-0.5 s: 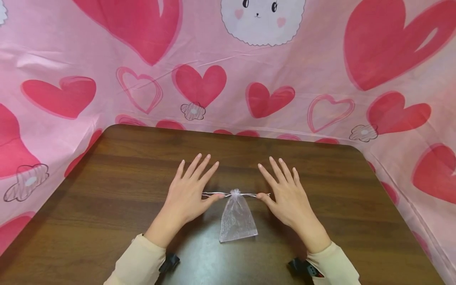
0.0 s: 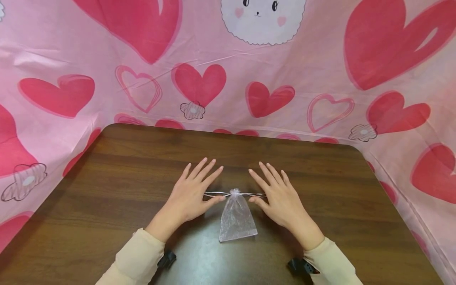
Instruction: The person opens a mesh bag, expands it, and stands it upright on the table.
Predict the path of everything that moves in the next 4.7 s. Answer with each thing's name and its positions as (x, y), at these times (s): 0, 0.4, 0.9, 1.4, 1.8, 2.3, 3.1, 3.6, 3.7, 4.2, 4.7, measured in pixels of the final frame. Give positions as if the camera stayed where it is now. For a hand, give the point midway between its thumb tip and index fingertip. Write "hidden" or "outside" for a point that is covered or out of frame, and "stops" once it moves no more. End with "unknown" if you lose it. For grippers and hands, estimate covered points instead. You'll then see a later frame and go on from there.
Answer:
sheer white mesh drawstring bag: (237, 217) (237, 217) (237, 217) (237, 217) (237, 218) (240, 222) (239, 224) (234, 223) (232, 223) (232, 214) (232, 206)
right hand: (250, 186) (246, 186) (242, 189) (240, 191) (238, 195) (238, 201) (238, 203) (238, 203) (239, 204) (244, 196) (243, 191)

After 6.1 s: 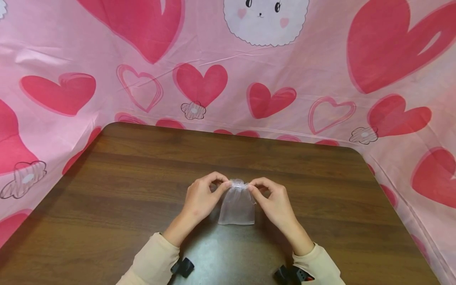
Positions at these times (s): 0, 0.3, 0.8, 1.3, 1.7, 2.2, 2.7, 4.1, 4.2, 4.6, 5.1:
sheer white mesh drawstring bag: (237, 203) (239, 202) (240, 201) (240, 201) (241, 203) (239, 206) (241, 208) (235, 216) (235, 216) (235, 209) (238, 200)
left hand: (230, 185) (229, 184) (228, 182) (227, 182) (226, 182) (224, 184) (224, 186) (222, 189) (222, 189) (227, 189) (226, 192)
right hand: (248, 189) (250, 188) (252, 187) (255, 186) (257, 187) (259, 189) (259, 191) (258, 198) (258, 198) (259, 195) (261, 191)

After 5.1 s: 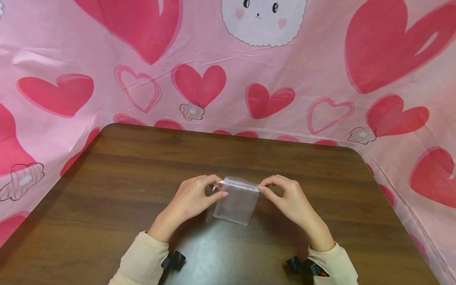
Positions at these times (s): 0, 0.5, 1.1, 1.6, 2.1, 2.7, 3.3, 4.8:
sheer white mesh drawstring bag: (237, 201) (236, 197) (235, 191) (236, 190) (241, 181) (238, 178) (237, 175) (244, 179)
left hand: (225, 193) (224, 191) (221, 185) (223, 185) (227, 187) (224, 184) (222, 181) (222, 181)
right hand: (260, 191) (257, 188) (251, 191) (250, 191) (256, 184) (252, 185) (248, 192) (259, 184)

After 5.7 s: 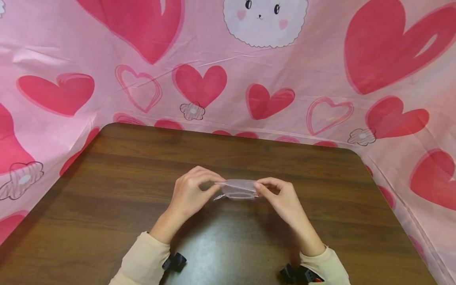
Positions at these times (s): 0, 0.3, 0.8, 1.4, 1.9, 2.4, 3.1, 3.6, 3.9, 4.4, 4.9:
sheer white mesh drawstring bag: (239, 188) (236, 189) (238, 195) (238, 199) (242, 199) (240, 203) (238, 202) (238, 197) (235, 189) (236, 188) (239, 192)
left hand: (224, 184) (223, 182) (227, 187) (230, 190) (234, 193) (237, 197) (236, 199) (231, 191) (227, 185) (229, 185) (236, 192)
right hand: (255, 187) (259, 184) (252, 186) (248, 192) (248, 193) (245, 198) (243, 198) (250, 190) (254, 186) (248, 190) (246, 192)

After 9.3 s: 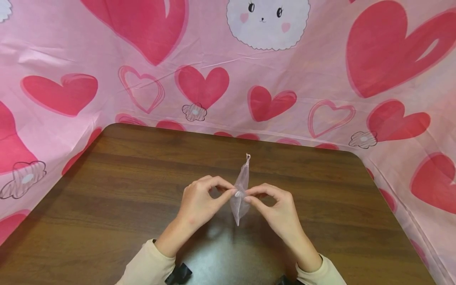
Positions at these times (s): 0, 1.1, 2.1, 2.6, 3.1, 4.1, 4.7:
sheer white mesh drawstring bag: (240, 195) (241, 193) (239, 187) (243, 183) (240, 194) (236, 197) (243, 200)

